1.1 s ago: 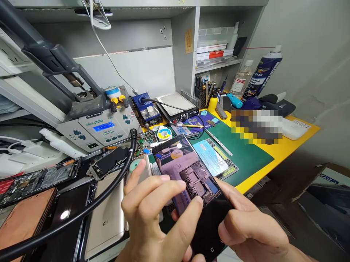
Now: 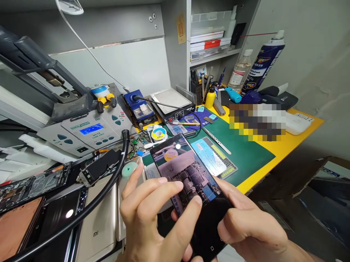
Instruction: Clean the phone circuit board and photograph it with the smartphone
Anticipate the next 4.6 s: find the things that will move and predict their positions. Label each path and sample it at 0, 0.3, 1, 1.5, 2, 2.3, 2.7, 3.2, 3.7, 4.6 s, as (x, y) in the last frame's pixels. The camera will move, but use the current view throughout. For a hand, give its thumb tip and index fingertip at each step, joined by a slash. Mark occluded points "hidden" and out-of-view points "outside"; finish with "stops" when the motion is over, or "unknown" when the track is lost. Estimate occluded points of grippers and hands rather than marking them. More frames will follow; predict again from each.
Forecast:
black smartphone: (193, 194) (192, 195) (190, 191) (189, 189) (189, 187) (189, 187) (192, 188) (195, 192) stops
left hand: (186, 234)/(198, 202) (190, 242)/(198, 203) (192, 235)/(196, 198) (193, 242)/(194, 197) (191, 232)/(194, 194) (192, 235)/(193, 195) (192, 229)/(196, 195) (190, 227)/(199, 198) (183, 220)/(199, 198) (186, 227)/(195, 198)
right hand: (223, 243)/(174, 180) (223, 246)/(175, 181) (215, 238)/(172, 176) (215, 234)/(171, 175) (217, 233)/(172, 175) (217, 229)/(173, 175) (219, 230)/(175, 173) (229, 241)/(175, 180) (222, 239)/(176, 177) (220, 237)/(175, 180)

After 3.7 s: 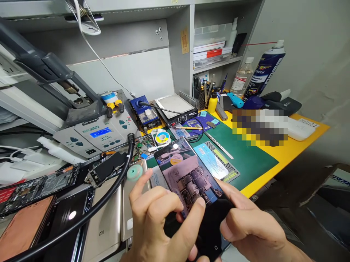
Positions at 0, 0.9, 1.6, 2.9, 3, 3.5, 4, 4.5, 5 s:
black smartphone: (196, 196) (194, 196) (194, 196) (190, 193) stops
left hand: (185, 222)/(201, 201) (187, 228)/(197, 200) (191, 229)/(199, 200) (179, 221)/(195, 196) (179, 222)/(196, 196) (176, 217)/(195, 196) (175, 212)/(195, 195) (178, 212)/(195, 195) (180, 220)/(195, 195)
right hand: (222, 240)/(179, 180) (220, 239)/(178, 183) (219, 239)/(177, 183) (213, 228)/(175, 183) stops

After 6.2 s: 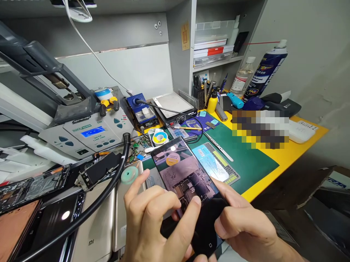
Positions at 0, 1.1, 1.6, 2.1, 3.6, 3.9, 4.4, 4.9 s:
black smartphone: (191, 195) (199, 204) (206, 210) (203, 213) (270, 179) (277, 169) hidden (317, 38)
phone circuit board: hidden hidden hidden hidden (186, 187) (196, 116) (210, 57) hidden
left hand: (181, 229)/(195, 200) outside/(204, 212) outside/(211, 218) outside/(215, 227) (181, 198)/(181, 176) (192, 136)/(189, 92) (226, 65)/(224, 25) (235, 64)/(234, 51)
right hand: (217, 238)/(174, 186) (231, 251)/(186, 197) (241, 257)/(200, 209) (236, 259)/(210, 219) (290, 201)/(261, 176) (297, 194)/(262, 169) unknown

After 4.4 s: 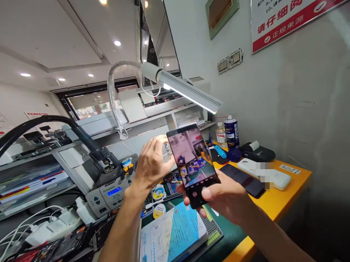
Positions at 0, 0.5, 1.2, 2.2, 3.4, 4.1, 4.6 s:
black smartphone: (194, 164) (181, 155) (182, 155) (182, 156) stops
left hand: (176, 152)/(171, 139) (174, 155)/(174, 149) (170, 166)/(173, 160) (172, 170)/(175, 158) (170, 171)/(172, 162) (170, 171)/(174, 161) (169, 169)/(175, 160)
right hand: (202, 197)/(185, 181) (191, 188)/(185, 178) (193, 188)/(177, 174) (193, 188)/(174, 174) (192, 187)/(180, 178) (194, 188)/(183, 179) (194, 189)/(178, 171)

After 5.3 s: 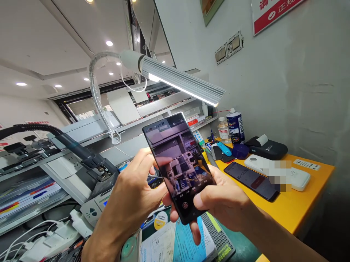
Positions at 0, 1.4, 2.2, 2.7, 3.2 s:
black smartphone: (180, 167) (187, 169) (180, 192) (178, 199) (179, 198)
left hand: (165, 178)/(170, 164) (166, 200)/(170, 196) (173, 187)/(177, 191) (169, 188)/(177, 198) (170, 191)/(170, 203)
right hand: (196, 208)/(169, 183) (196, 188)/(180, 183) (190, 221)/(170, 209) (189, 239)/(173, 220) (189, 239)/(170, 215)

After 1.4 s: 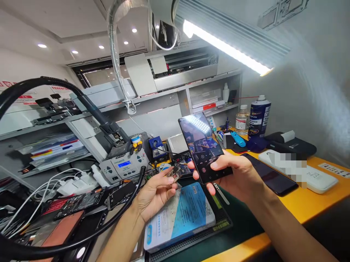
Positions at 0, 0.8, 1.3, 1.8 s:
black smartphone: (204, 147) (194, 166) (191, 172) (192, 171)
left hand: (174, 172)/(177, 170) (185, 162)/(186, 167) (182, 161)/(187, 172) (183, 164)/(180, 175)
right hand: (211, 166)/(195, 159) (202, 192)/(183, 178) (199, 206)/(185, 188) (201, 206)/(183, 183)

